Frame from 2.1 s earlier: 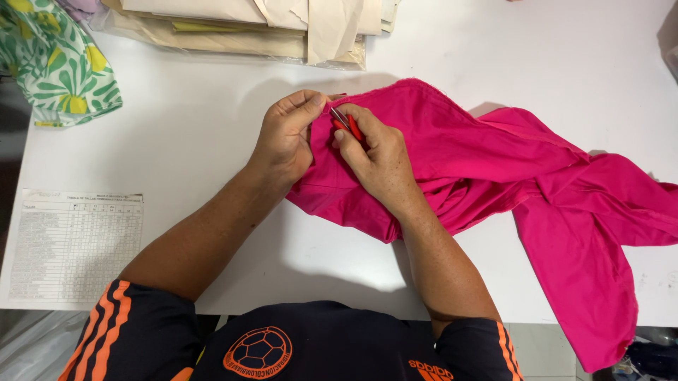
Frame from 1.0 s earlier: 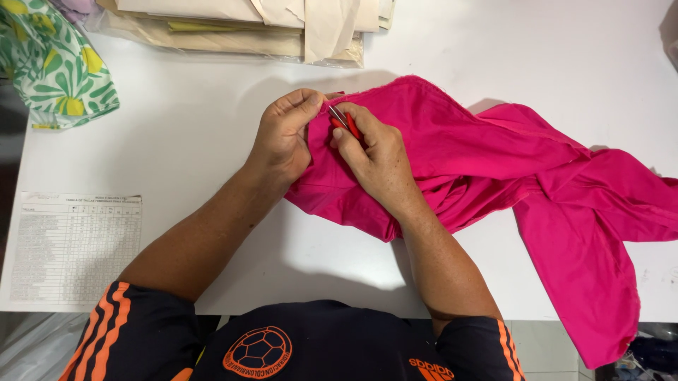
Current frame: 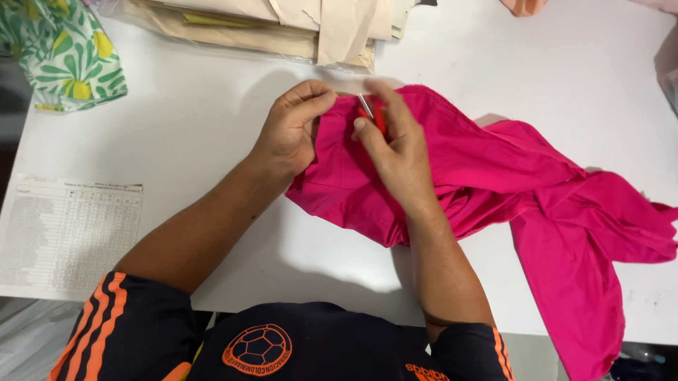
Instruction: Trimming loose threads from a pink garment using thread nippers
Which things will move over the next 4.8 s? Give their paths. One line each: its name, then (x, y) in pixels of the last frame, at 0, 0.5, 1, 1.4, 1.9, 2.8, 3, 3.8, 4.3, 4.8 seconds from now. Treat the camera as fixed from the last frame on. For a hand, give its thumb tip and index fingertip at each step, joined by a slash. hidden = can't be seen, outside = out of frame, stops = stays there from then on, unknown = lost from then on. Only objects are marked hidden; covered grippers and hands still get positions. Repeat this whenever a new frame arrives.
red thread nippers: (373, 115) (373, 102) (359, 121) (357, 115) stops
left hand: (332, 97)/(331, 98) (342, 100)/(345, 101) (330, 90)/(338, 90) (334, 91)/(345, 92) (335, 92)/(347, 97) stops
right hand: (356, 120)/(357, 85) (359, 106)/(361, 103) (344, 128)/(346, 114) (342, 123)/(348, 114) stops

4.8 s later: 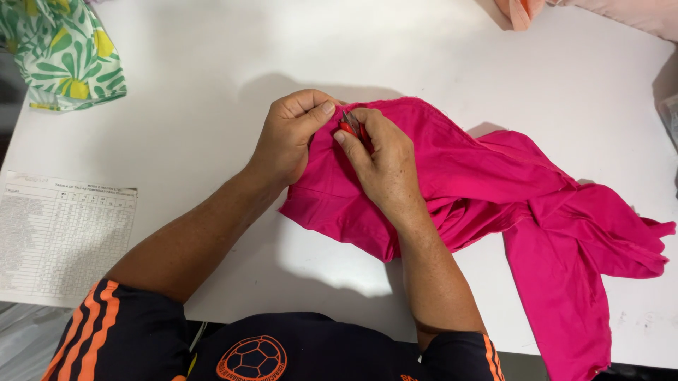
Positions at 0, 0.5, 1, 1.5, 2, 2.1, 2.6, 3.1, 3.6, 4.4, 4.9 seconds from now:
red thread nippers: (350, 126) (350, 126) (353, 126) (355, 127) (358, 128) (359, 129) (355, 128) (357, 125) (365, 140) (357, 137) (416, 93)
right hand: (336, 133)/(345, 123) (336, 133)/(348, 122) (340, 134)/(351, 119) (342, 136)/(353, 121) (345, 137)/(355, 123) (345, 136)/(356, 123) (343, 136)/(354, 123) (345, 135)/(354, 122) (352, 135)/(367, 117) (343, 125)/(341, 125) (393, 93)/(388, 82)

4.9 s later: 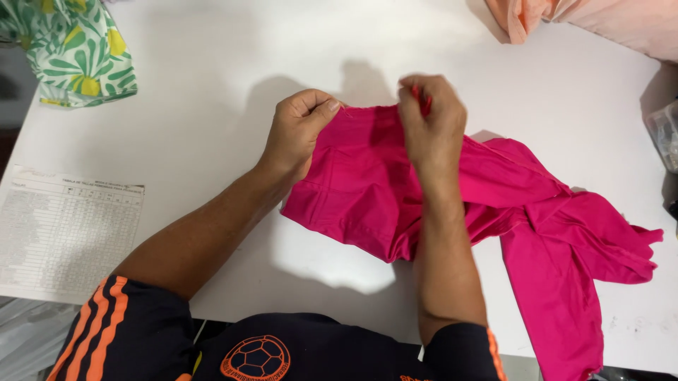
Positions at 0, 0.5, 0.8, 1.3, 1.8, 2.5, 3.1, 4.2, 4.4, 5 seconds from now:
red thread nippers: (421, 98) (379, 108) (381, 121) (379, 122) (378, 121) (375, 121) (375, 122) (371, 124) stops
left hand: (337, 101)/(343, 108) (339, 104)/(346, 111) (345, 113)/(350, 116) (348, 101)/(355, 104) (345, 101)/(351, 105) (346, 102)/(353, 108) (347, 101)/(354, 107) (349, 107)/(355, 114) stops
right hand: (398, 98)/(393, 86) (361, 110)/(358, 108) (358, 118)/(358, 116) (369, 131)/(371, 117) (366, 130)/(363, 117) (370, 132)/(364, 121) (376, 132)/(365, 121) (361, 134)/(358, 124) (359, 135)/(358, 123) (367, 120)/(355, 109)

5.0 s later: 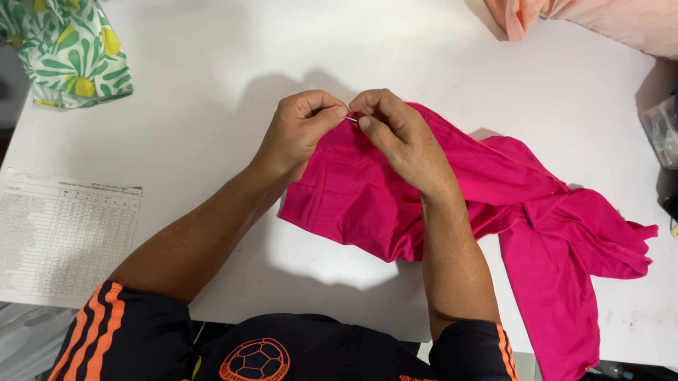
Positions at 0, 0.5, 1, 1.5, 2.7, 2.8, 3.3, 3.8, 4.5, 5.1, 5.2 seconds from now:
pink garment: (478, 188) (481, 189) (481, 183) (484, 186) (484, 185) (487, 183) (483, 186) (484, 192) (511, 200) stops
red thread nippers: (366, 123) (380, 116) (385, 121) (388, 124) (392, 141) (396, 137) (392, 148) (381, 145) (453, 166) (444, 164) (443, 164)
left hand: (347, 108)/(352, 114) (343, 112)/(347, 114) (347, 115)/(354, 118) (348, 124)/(354, 120) (354, 124)/(355, 124) (367, 146)/(366, 136) (356, 138)/(359, 127) (351, 128)/(350, 118) (397, 151)/(406, 152) (392, 151)/(402, 144) (391, 150)/(401, 144)
right hand: (364, 120)/(352, 109) (365, 127)/(360, 105) (368, 126)/(372, 90) (365, 127)/(366, 112) (372, 127)/(368, 131) (374, 126)/(370, 122) (363, 149)/(369, 127) (353, 148)/(357, 145) (416, 163)/(427, 138) (411, 159)/(423, 128) (410, 159)/(424, 127)

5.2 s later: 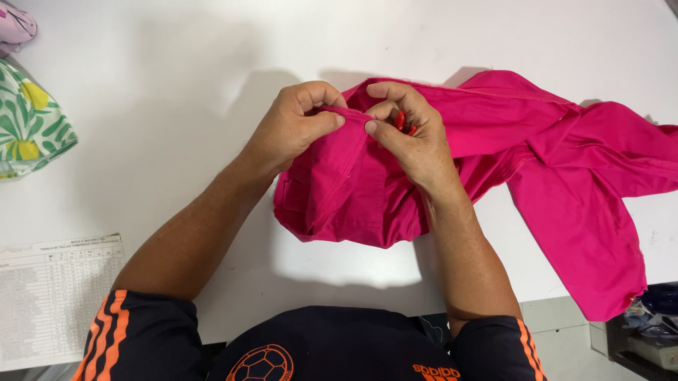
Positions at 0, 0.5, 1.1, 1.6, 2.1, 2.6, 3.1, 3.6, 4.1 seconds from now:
pink garment: (482, 143) (481, 143) (484, 143) (482, 138) (395, 153) (386, 152) (380, 157) (375, 142) (375, 158)
red thread nippers: (404, 123) (405, 121) (409, 120) (391, 141) hidden hidden hidden (467, 120) (421, 127)
left hand: (342, 124)/(351, 114) (341, 124)/(349, 115) (338, 122)/(346, 114) (321, 102)/(321, 94) (127, 189)/(119, 186) (210, 239)/(227, 246) (386, 88)/(378, 90) (295, 111)/(260, 123) (331, 148)/(325, 128)
right hand: (367, 128)/(371, 89) (371, 121)/(372, 89) (376, 122)/(372, 88) (365, 134)/(356, 120) (417, 145)/(414, 134) (447, 120)/(439, 114) (403, 111)/(409, 97) (438, 93)/(448, 80) (386, 128)/(390, 120)

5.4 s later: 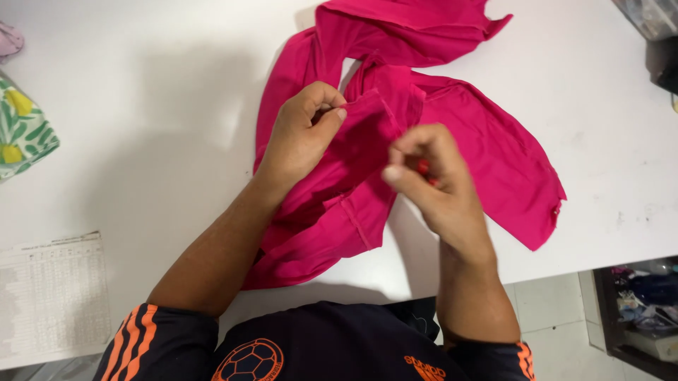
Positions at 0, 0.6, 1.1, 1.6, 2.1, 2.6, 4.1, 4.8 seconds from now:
pink garment: (360, 143) (363, 157) (359, 163) stops
red thread nippers: (425, 169) (403, 134) (391, 142) (392, 155) stops
left hand: (343, 114)/(347, 108) (359, 126)/(365, 117) (364, 130)/(369, 122) (368, 137)/(375, 131) (370, 133)/(379, 134) (371, 129)/(380, 131) (371, 133)/(378, 133) (369, 134)/(375, 137)
right hand: (390, 167)/(397, 139) (379, 127)/(383, 110) (370, 138)/(372, 139) (378, 153)/(383, 143) (381, 156)/(380, 147) stops

